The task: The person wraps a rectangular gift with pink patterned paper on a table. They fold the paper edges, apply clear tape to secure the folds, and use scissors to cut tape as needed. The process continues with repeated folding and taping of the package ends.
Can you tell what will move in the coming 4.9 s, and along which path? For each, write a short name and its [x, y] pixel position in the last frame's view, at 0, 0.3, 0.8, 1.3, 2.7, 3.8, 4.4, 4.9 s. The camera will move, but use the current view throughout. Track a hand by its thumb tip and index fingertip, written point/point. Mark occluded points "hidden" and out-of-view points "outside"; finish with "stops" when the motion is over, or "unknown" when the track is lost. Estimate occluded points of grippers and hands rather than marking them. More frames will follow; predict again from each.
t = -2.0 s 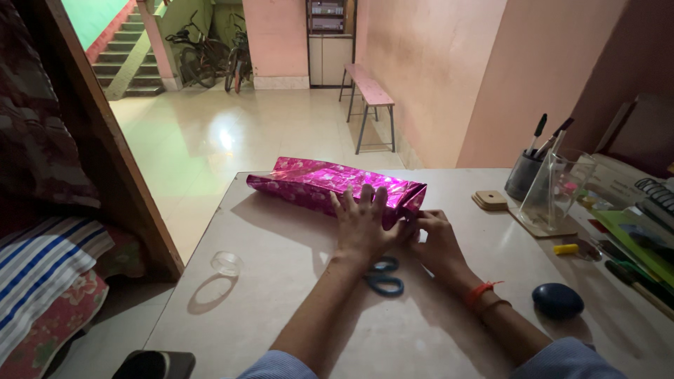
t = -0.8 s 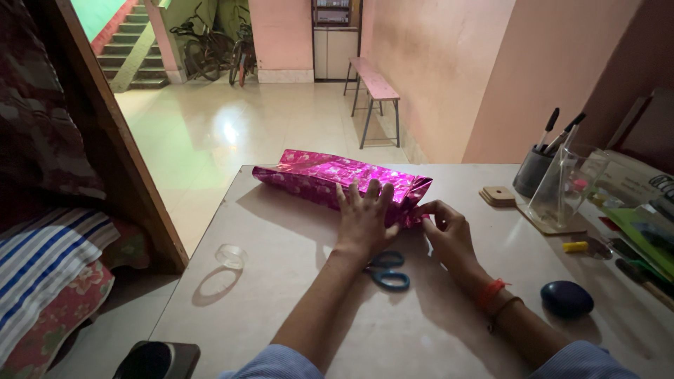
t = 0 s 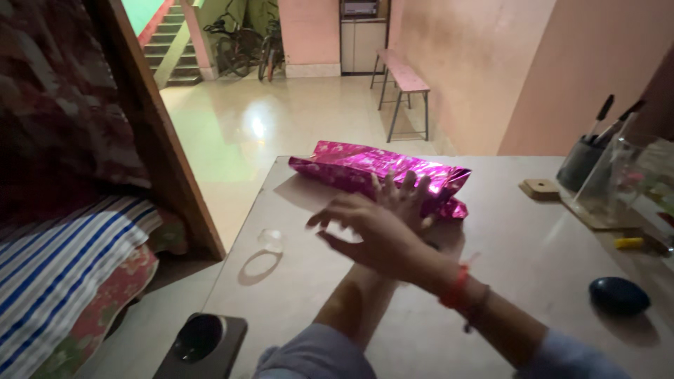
left hand: [439, 214]/[432, 172] [436, 219]/[430, 174] [437, 221]/[432, 175] [438, 218]/[431, 178] [425, 212]/[423, 180] [412, 213]/[421, 179] stops
right hand: [323, 238]/[316, 224] [277, 269]/[267, 252] [272, 260]/[273, 261] [272, 264]/[274, 256] [451, 217]/[451, 208] [429, 210]/[441, 205] stops

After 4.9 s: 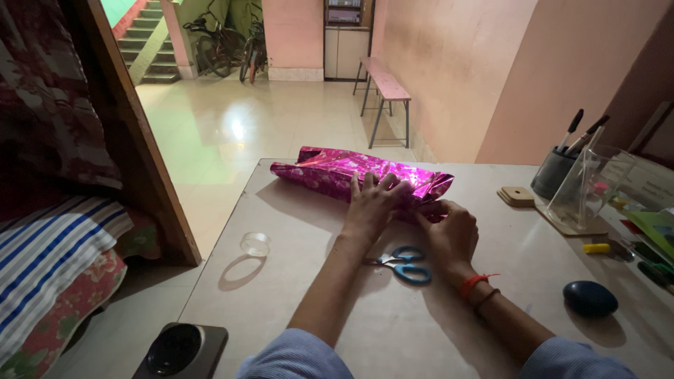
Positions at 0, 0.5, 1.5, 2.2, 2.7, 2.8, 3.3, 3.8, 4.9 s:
left hand: [394, 213]/[408, 184] [395, 212]/[408, 182] [393, 210]/[402, 181] [382, 216]/[394, 180] [380, 224]/[393, 181] [380, 225]/[397, 184] [391, 218]/[394, 182] [380, 210]/[393, 176] [382, 222]/[399, 187]
right hand: [414, 211]/[421, 210] [414, 209]/[424, 206] [404, 214]/[436, 204] [398, 228]/[420, 211] [401, 228]/[406, 226] [400, 229]/[405, 226] [394, 226]/[399, 222] [400, 222]/[404, 219] [401, 218]/[405, 213]

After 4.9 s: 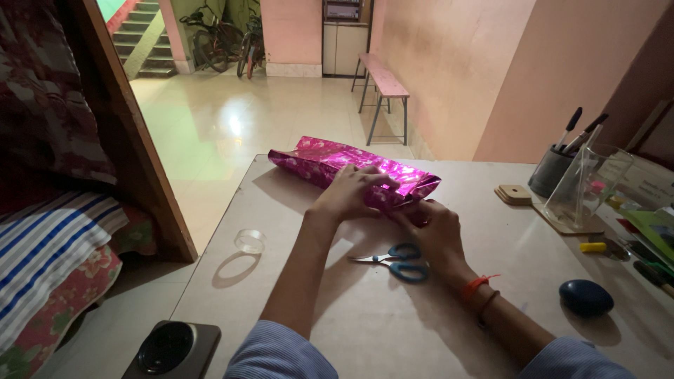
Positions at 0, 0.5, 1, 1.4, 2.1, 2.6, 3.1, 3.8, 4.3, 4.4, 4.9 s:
left hand: [377, 218]/[394, 183] [383, 215]/[395, 184] [380, 213]/[392, 183] [385, 220]/[392, 184] [381, 206]/[389, 176] [379, 204]/[391, 180] [391, 205]/[396, 178] stops
right hand: [396, 214]/[401, 209] [393, 218]/[394, 209] [388, 227]/[390, 215] [390, 232]/[393, 220] [392, 231]/[393, 223] [399, 226]/[399, 218] [405, 249]/[390, 219] [403, 216]/[408, 205] [403, 214]/[409, 207] [404, 214]/[409, 208] [404, 222]/[406, 212]

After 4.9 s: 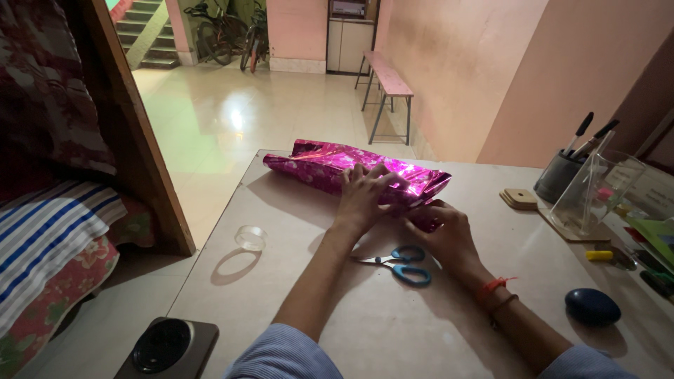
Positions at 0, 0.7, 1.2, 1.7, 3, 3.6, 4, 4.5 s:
gift wrapped in shiny pink paper: [357, 174] [357, 173] [357, 174] [357, 174] [357, 174] [359, 176] [381, 183] [381, 182]
left hand: [394, 209]/[398, 179] [393, 209]/[398, 180] [393, 211]/[398, 181] [390, 209]/[399, 179] [385, 209]/[404, 182] [391, 216]/[393, 181] [364, 216]/[376, 180] [371, 203]/[375, 184]
right hand: [407, 223]/[409, 213] [410, 216]/[415, 211] [403, 210]/[411, 209] [405, 208]/[417, 213] [412, 218]/[423, 205] [435, 221]/[433, 197] [423, 213]/[413, 190] [408, 210]/[409, 190]

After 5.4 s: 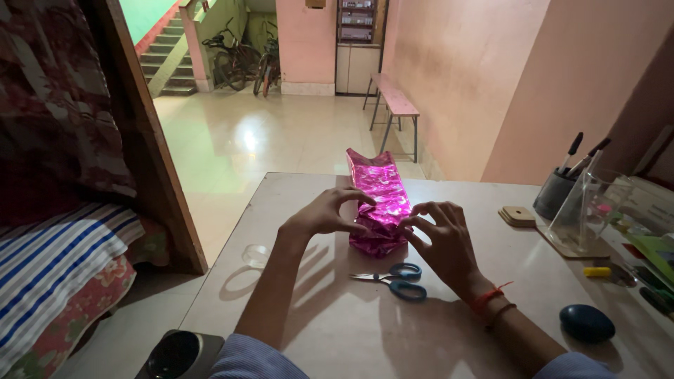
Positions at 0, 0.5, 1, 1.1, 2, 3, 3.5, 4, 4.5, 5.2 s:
clear tape roll: [256, 256] [256, 256] [256, 256] [256, 256] [256, 256] [256, 256] [256, 256] [256, 250] [249, 245] [322, 240]
left hand: [367, 235]/[375, 203] [362, 237]/[373, 197] [373, 227]/[374, 199] [375, 231]/[375, 199] [372, 233]/[371, 202] [376, 231]/[375, 191] [267, 263]/[271, 240] [256, 256]/[256, 242] [250, 251]/[252, 238] [321, 250]/[322, 212]
right hand: [401, 232]/[404, 222] [398, 238]/[391, 228] [395, 244]/[390, 238] [395, 245]/[389, 239] [397, 246]/[385, 234] [400, 228]/[395, 220] [381, 222]/[378, 218] [368, 237]/[360, 232] [350, 246]/[344, 244] [344, 255]/[335, 217]

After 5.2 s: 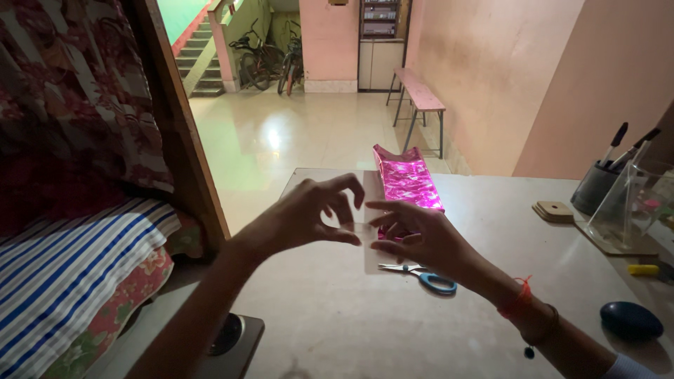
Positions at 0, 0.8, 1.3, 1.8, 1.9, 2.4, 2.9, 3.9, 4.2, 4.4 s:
clear tape roll: [358, 233] [410, 207] [406, 208] [404, 208] [404, 208] [403, 212] [411, 212] [419, 203] [418, 209] [421, 208]
left hand: [358, 242]/[358, 205] [364, 195]/[367, 209] [378, 212]/[377, 221] [382, 214]/[382, 215] [381, 212]/[381, 216] [379, 215]/[378, 219] [379, 218]/[376, 223] [375, 205]/[379, 212] stops
right hand: [378, 247]/[369, 210] [415, 215]/[407, 199] [411, 214]/[407, 199] [409, 214]/[406, 199] [409, 215]/[406, 199] [408, 215]/[406, 200] [420, 212]/[415, 200] [420, 201]/[409, 204] [419, 214]/[419, 206] [423, 213]/[424, 208]

